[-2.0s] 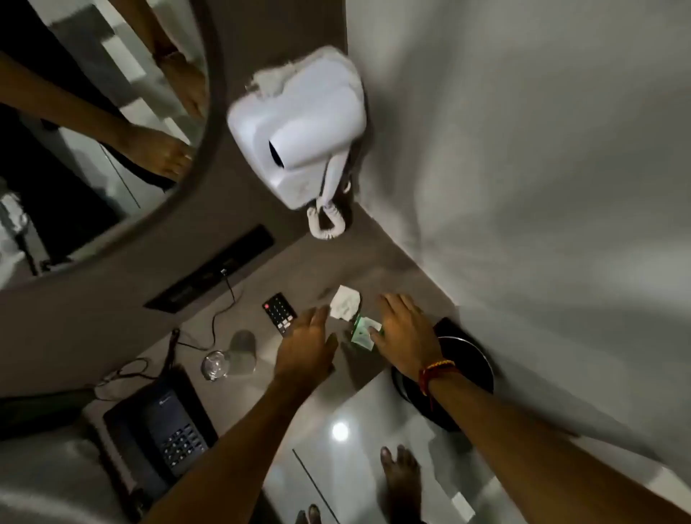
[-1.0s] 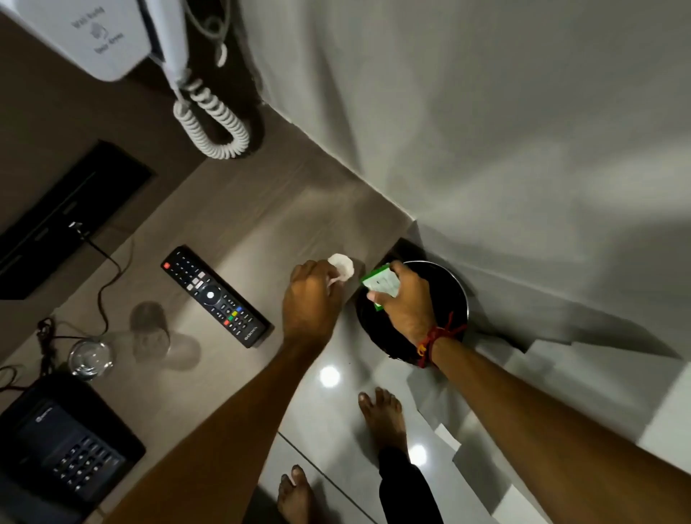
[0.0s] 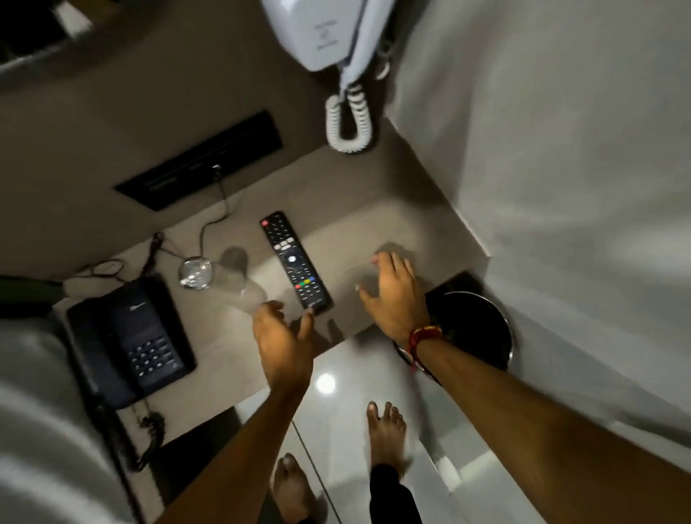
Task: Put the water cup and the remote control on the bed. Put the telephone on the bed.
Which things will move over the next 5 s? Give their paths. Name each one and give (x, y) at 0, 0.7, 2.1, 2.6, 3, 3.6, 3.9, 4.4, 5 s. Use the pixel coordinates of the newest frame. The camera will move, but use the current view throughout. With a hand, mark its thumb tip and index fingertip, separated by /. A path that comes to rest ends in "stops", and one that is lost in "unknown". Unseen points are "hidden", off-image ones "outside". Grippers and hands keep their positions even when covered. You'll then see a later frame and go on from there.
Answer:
clear drinking glass: (219, 282) (200, 289) hidden outside outside outside outside outside hidden
black remote control: (295, 263) (288, 268) outside stops
black corded telephone: (132, 340) (132, 340) (132, 340) (131, 340) (155, 330) outside outside outside outside
left hand: (309, 311)/(281, 301) (221, 293)/(187, 284) outside (31, 393)/(36, 379) (84, 353)/(88, 353) outside outside outside (379, 338)/(353, 289)
right hand: (360, 291)/(374, 267) (260, 280)/(284, 264) outside (58, 358)/(93, 321) (130, 339)/(139, 315) outside outside outside (471, 345)/(479, 308)

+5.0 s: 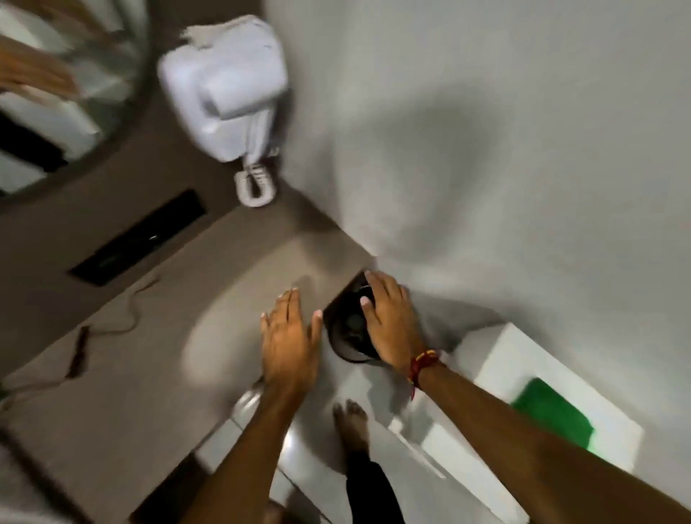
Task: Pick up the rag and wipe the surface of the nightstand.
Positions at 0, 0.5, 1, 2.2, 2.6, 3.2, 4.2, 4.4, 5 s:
folded green rag: (555, 415) (579, 434) (478, 344) (116, 423) (98, 369) (147, 332) (218, 305) (236, 311) (238, 338)
left hand: (316, 309)/(293, 288) (569, 404)/(545, 384) (450, 321)/(445, 305) (89, 463)/(72, 448) (124, 440)/(97, 433) (147, 414)/(110, 416) (193, 376)/(162, 373) (194, 376)/(163, 372) (193, 386)/(166, 375)
right hand: (367, 297)/(369, 278) (609, 425)/(610, 419) (488, 339)/(482, 332) (126, 455)/(100, 430) (104, 395)/(85, 368) (151, 359)/(134, 335) (218, 330)/(204, 314) (248, 334)/(228, 324) (235, 369)/(221, 346)

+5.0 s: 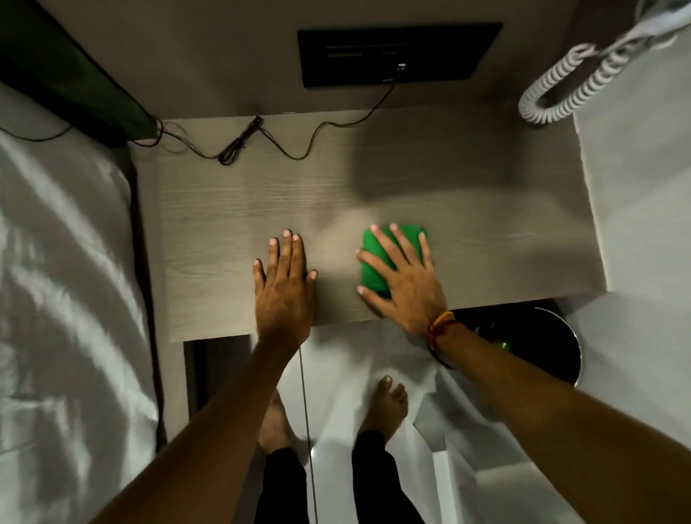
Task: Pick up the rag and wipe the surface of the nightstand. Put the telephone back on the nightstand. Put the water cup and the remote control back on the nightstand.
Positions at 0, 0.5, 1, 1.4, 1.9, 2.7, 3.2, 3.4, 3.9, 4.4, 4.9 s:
clear drinking glass: hidden hidden outside outside outside outside outside outside outside (139, 178) (341, 168)
black remote control: outside outside outside outside outside outside outside outside outside (266, 171) (413, 187)
black corded telephone: outside outside outside outside (213, 220) (231, 214) (224, 216) stops
folded green rag: (392, 259) (330, 275) stops
left hand: (309, 270)/(290, 237) (194, 281)/(170, 233) outside outside (133, 211)/(106, 190) (193, 214)/(153, 193) outside outside outside (157, 180)/(59, 121) (372, 179)/(329, 137)
right hand: (361, 288)/(361, 250) (228, 273)/(237, 221) outside outside (178, 185)/(230, 168) (212, 193)/(257, 168) outside outside outside (225, 174)/(275, 129) (394, 188)/(428, 158)

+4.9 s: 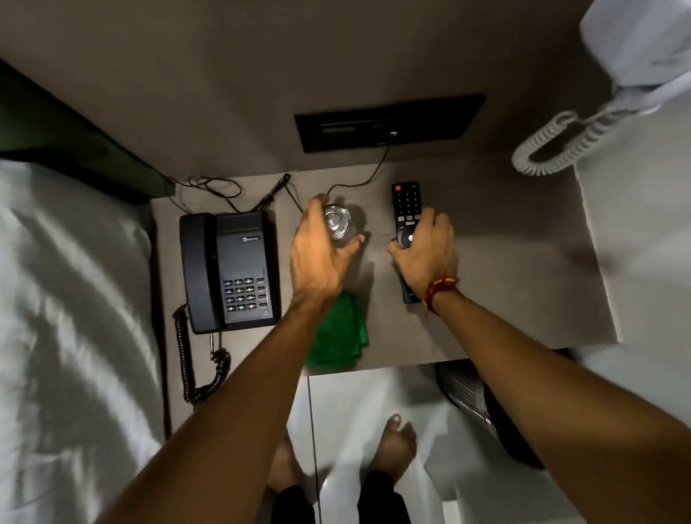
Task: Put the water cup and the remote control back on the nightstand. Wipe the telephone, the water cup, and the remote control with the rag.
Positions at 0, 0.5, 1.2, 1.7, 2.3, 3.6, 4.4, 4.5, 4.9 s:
clear drinking glass: (338, 226) (349, 226) (349, 226) (349, 226) (349, 226) (344, 225) (333, 227) (346, 242) (308, 225)
black remote control: (409, 240) (405, 233) (397, 251) stops
folded green rag: (337, 331) (337, 331) (318, 330) (160, 227) (212, 297) (424, 235) (409, 208) (385, 202) (384, 246)
left hand: (365, 239)/(325, 201) (345, 257)/(294, 210) (230, 369)/(197, 334) (226, 372)/(200, 336) (225, 370)/(200, 337) (370, 254)/(325, 212) (345, 231)/(328, 223) (355, 247)/(344, 234) (316, 224)/(312, 215)
right hand: (390, 243)/(423, 214) (382, 246)/(417, 219) (306, 331)/(328, 320) (186, 248)/(158, 199) (212, 295)/(215, 274) (430, 234)/(435, 220) (409, 214)/(415, 198) (389, 212)/(394, 188) (391, 246)/(396, 228)

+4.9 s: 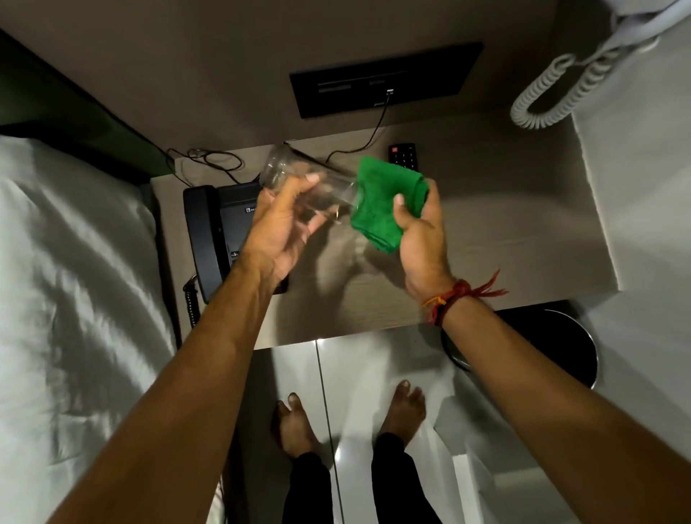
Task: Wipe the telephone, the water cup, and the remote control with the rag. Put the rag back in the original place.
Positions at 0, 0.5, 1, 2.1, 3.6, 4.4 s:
clear drinking glass: (311, 186) (314, 177) (325, 213) (325, 212) (325, 212) hidden
black remote control: (404, 162) (404, 162) (404, 162) (425, 198) (423, 222) (646, 421)
folded green rag: (387, 203) (394, 212) (475, 192) (440, 171) (537, 256) outside
left hand: (319, 183)/(314, 175) (343, 200)/(318, 169) (340, 234)/(316, 227) (402, 196)/(416, 204) (405, 212)/(402, 229) outside
right hand: (394, 202)/(398, 185) (408, 206)/(411, 193) (484, 185)/(491, 175) (448, 210)/(432, 164) (556, 246)/(563, 240) outside

